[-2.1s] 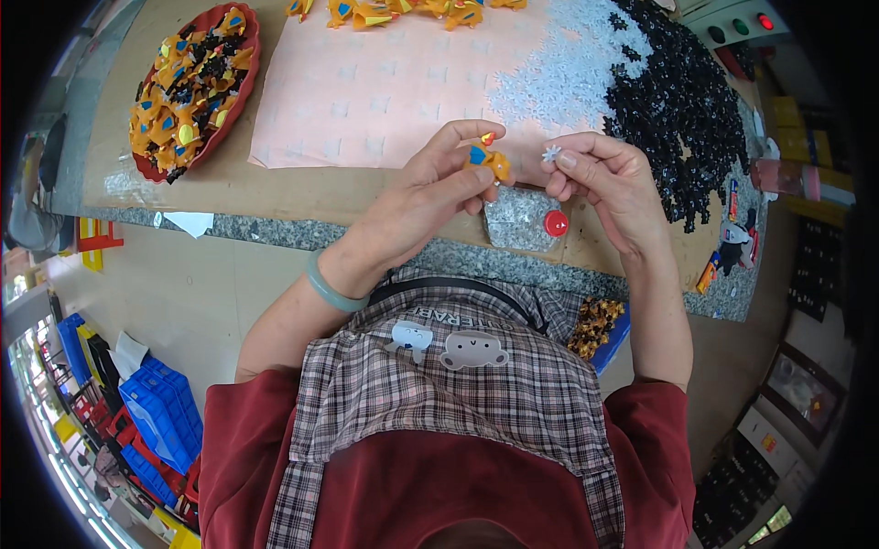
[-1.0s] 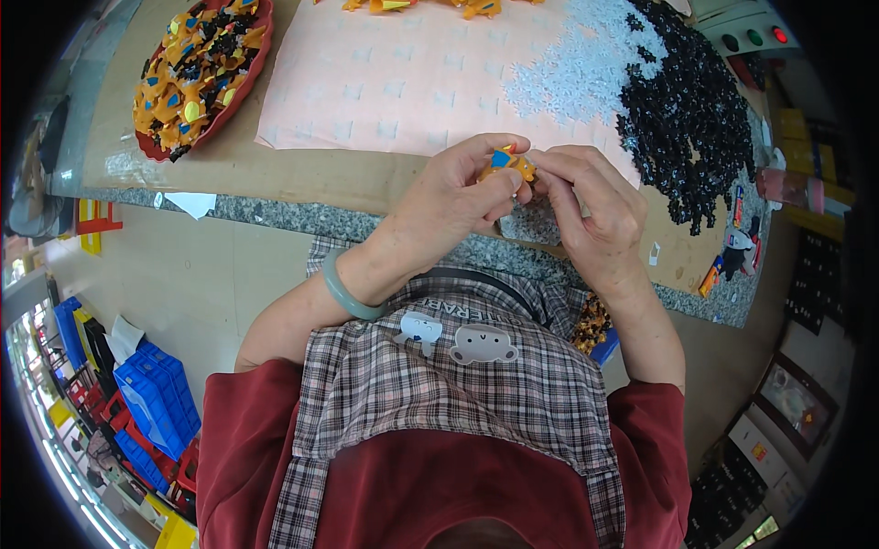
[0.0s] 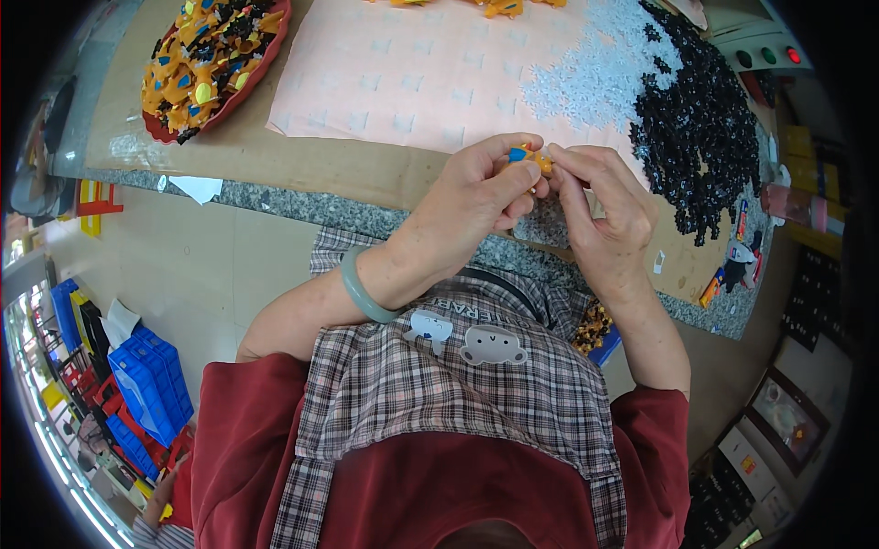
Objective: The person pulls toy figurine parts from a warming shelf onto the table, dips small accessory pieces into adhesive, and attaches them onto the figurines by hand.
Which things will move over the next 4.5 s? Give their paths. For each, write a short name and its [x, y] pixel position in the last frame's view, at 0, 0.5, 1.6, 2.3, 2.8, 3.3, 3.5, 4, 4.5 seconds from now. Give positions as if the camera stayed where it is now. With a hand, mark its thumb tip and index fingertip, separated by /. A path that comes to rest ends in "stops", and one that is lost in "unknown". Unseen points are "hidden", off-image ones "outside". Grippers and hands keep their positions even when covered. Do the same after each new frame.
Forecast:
orange dragon figurine: [527, 161] [517, 157] [385, 87] stops
orange dragon figurine: hidden hidden hidden [444, 35] [483, 94] [489, 143] [494, 146] [518, 172] [519, 170]
small translucent star-shaped piece: hidden hidden hidden hidden hidden [575, 133] [575, 143] [567, 163] [544, 162]
left hand: [537, 162]/[547, 150] [531, 164]/[533, 131] outside [437, 52]/[436, 4] [486, 115]/[497, 74] [500, 164]/[524, 121] [498, 168]/[531, 131] [522, 169]/[541, 154] [529, 187]/[533, 157]
right hand: [565, 169]/[556, 147] [552, 171]/[550, 148] [593, 138]/[589, 124] [588, 148]/[589, 138] [584, 140]/[586, 131] [583, 137]/[581, 124] [582, 150]/[575, 137] [574, 169]/[572, 152] [556, 173]/[554, 157]

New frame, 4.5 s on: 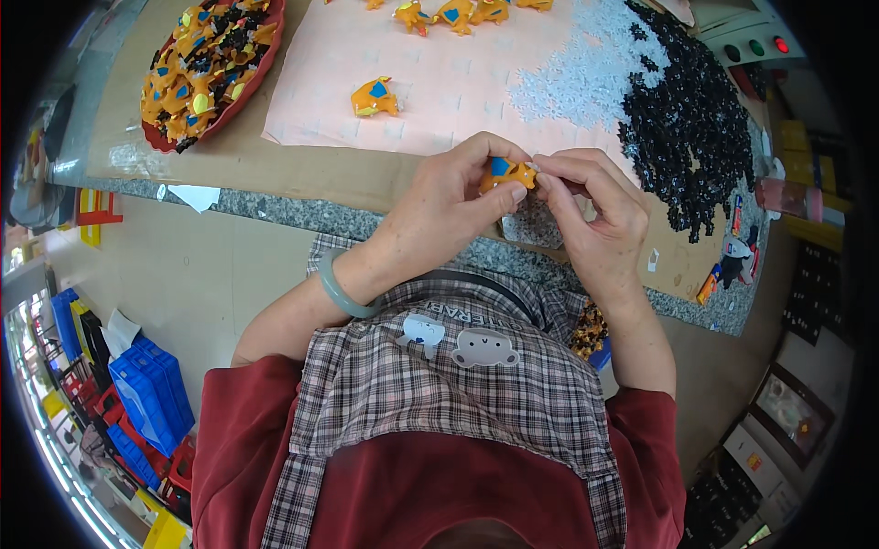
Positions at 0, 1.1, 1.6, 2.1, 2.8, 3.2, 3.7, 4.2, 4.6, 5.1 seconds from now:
orange dragon figurine: [508, 174] [491, 164] [501, 204] [511, 171] [506, 168] [510, 165] [507, 182] [339, 96] stops
small translucent star-shaped piece: [532, 165] [534, 165] [541, 189] [542, 166] [535, 163] [532, 160] hidden hidden hidden hidden
left hand: [518, 190]/[521, 161] [521, 174]/[523, 167] [530, 184]/[541, 194] [524, 187]/[534, 161] [519, 181]/[523, 158] [515, 177]/[525, 150] [517, 199]/[532, 176] [342, 94]/[349, 61] [387, 9]/outside [391, 37]/[398, 14]
right hand: [544, 176]/[541, 159] [540, 174]/[538, 146] [549, 183]/[542, 171] [549, 173]/[550, 165] [542, 178]/[544, 167] [547, 175]/[541, 157] [543, 198]/[533, 171] [596, 160]/[583, 138] [604, 171]/[592, 154] [583, 146]/[574, 127]

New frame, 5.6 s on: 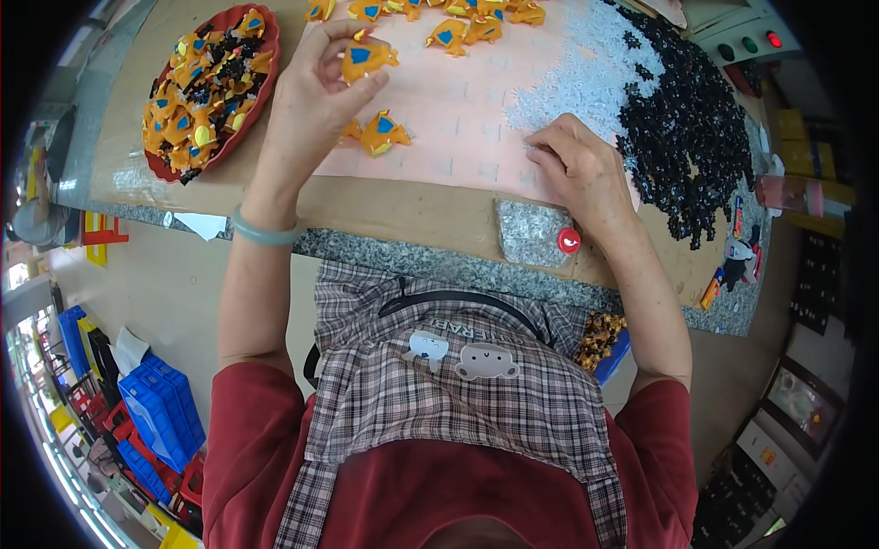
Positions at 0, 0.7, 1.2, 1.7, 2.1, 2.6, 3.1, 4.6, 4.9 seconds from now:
orange dragon figurine: [365, 58] [488, 186] [500, 200] [499, 205] [497, 211] [487, 197] [466, 208] hidden hidden
small translucent star-shaped piece: hidden [549, 166] [543, 181] [523, 195] [512, 196] [499, 197] [485, 198] hidden hidden
left hand: [382, 72]/[371, 24] [494, 197]/[510, 151] [509, 203]/[522, 185] [510, 205]/[520, 181] [505, 198]/[519, 191] [492, 189]/[507, 168] [479, 165]/[508, 165] [446, 46]/[463, 24] [435, 42]/[455, 22]
right hand: [539, 153]/[539, 141] [559, 168]/[545, 158] [550, 187]/[540, 174] [533, 200]/[526, 184] [534, 204]/[524, 183] [524, 209]/[514, 179] [507, 219]/[495, 178] [585, 193]/[574, 176] [588, 184]/[580, 168]

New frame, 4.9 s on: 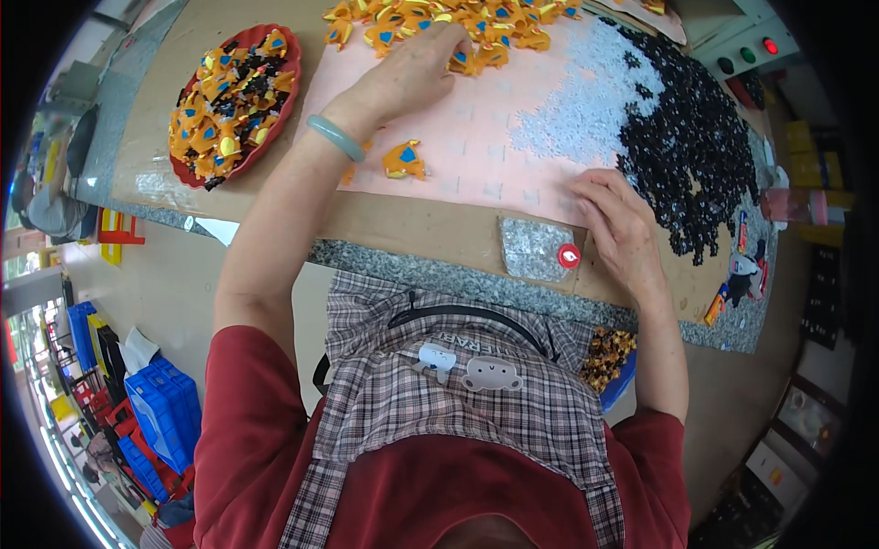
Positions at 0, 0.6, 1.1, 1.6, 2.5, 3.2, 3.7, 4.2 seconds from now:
orange dragon figurine: [463, 62] [435, 59] [440, 137] [464, 175] [502, 210] [496, 193] [396, 118] [396, 118]
orange dragon figurine: [492, 56] [492, 56] [492, 56] [492, 56] [492, 56] [492, 56] [492, 56] [492, 75]
small translucent star-shaped piece: hidden hidden hidden [531, 165] [522, 196] [521, 177] hidden hidden
left hand: [445, 67]/[463, 48] [434, 63]/[443, 45] [426, 145]/[464, 121] [460, 179]/[496, 156] [505, 203]/[529, 195] [500, 186]/[522, 181] [417, 114]/[424, 82] [484, 82]/[497, 59]
right hand: [588, 202]/[580, 187] [535, 156]/[528, 144] [534, 169]/[533, 157] [538, 169]/[536, 156] [536, 204]/[526, 185] [542, 200]/[525, 177] [589, 191]/[576, 172] [589, 185]/[578, 170]

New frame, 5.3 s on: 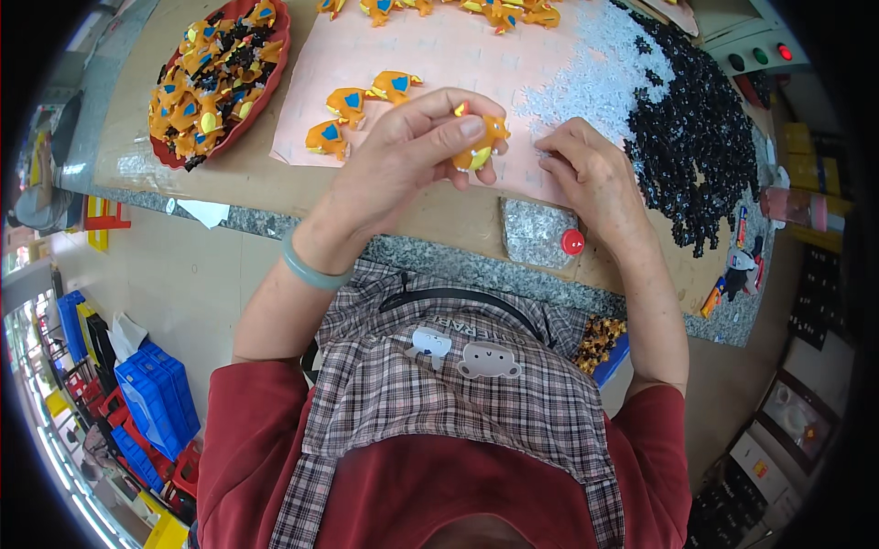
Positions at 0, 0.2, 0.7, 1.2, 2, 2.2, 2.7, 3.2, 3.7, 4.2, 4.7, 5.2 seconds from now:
orange dragon figurine: [477, 141] [484, 160] [490, 183] [508, 186] [520, 197] [520, 199] [517, 190] [464, 151] [418, 120] stops
orange dragon figurine: hidden hidden hidden hidden hidden hidden [501, 15] [501, 15] [511, 23] [486, 22] [448, 115] [451, 132]
small translucent star-shaped piece: hidden hidden [564, 164] [564, 166] [542, 180] [539, 180] hidden hidden hidden hidden hidden hidden
left hand: [478, 116]/[501, 110] [480, 129]/[513, 129] [496, 159]/[534, 149] [515, 205]/[550, 163] [523, 200]/[552, 172] [526, 200]/[553, 175] [522, 186]/[548, 170] [424, 132]/[439, 96] [503, 15]/[511, 4] [458, 20]/[487, 12] [444, 77]/[468, 73] [494, 131]/[497, 124]
right hand: [550, 160]/[549, 146] [556, 156]/[551, 142] [570, 168]/[556, 153] [573, 170]/[564, 156] [552, 192]/[551, 178] [549, 194]/[548, 178] [547, 183]/[542, 172] [574, 182]/[563, 159] [598, 181]/[588, 163] [576, 146]/[566, 129] [547, 158]/[546, 149] [555, 153]/[554, 139]

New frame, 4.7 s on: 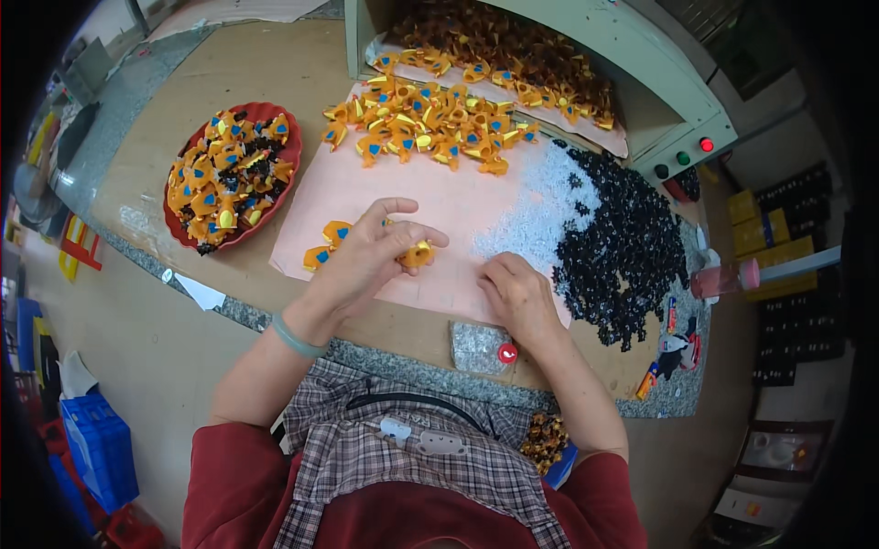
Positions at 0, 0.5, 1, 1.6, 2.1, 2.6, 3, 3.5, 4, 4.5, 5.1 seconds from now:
orange dragon figurine: [416, 253] [417, 266] [449, 288] [451, 306] [467, 317] [465, 309] [465, 311] [462, 318] [402, 243] [366, 243] [366, 243]
small translucent star-shaped piece: hidden [489, 277] [489, 287] [484, 306] [503, 293] [490, 298] [485, 301] [477, 302] hidden hidden hidden
left hand: [417, 224]/[434, 219] [449, 267]/[451, 261] [475, 294]/[471, 293] [475, 303]/[476, 310] [471, 317]/[482, 301] [470, 312]/[481, 298] [466, 310]/[489, 284] [464, 309]/[478, 291] [409, 256]/[419, 230] [363, 148]/[368, 128] [372, 154]/[371, 134]
right hand: [490, 284]/[489, 277] [496, 279]/[495, 269] [498, 289]/[502, 272] [489, 307]/[479, 292] [505, 300]/[507, 287] [493, 306]/[493, 293] [490, 307]/[489, 296] [488, 310]/[486, 302] [488, 302]/[489, 281] [513, 301]/[504, 286] [502, 264]/[500, 251]

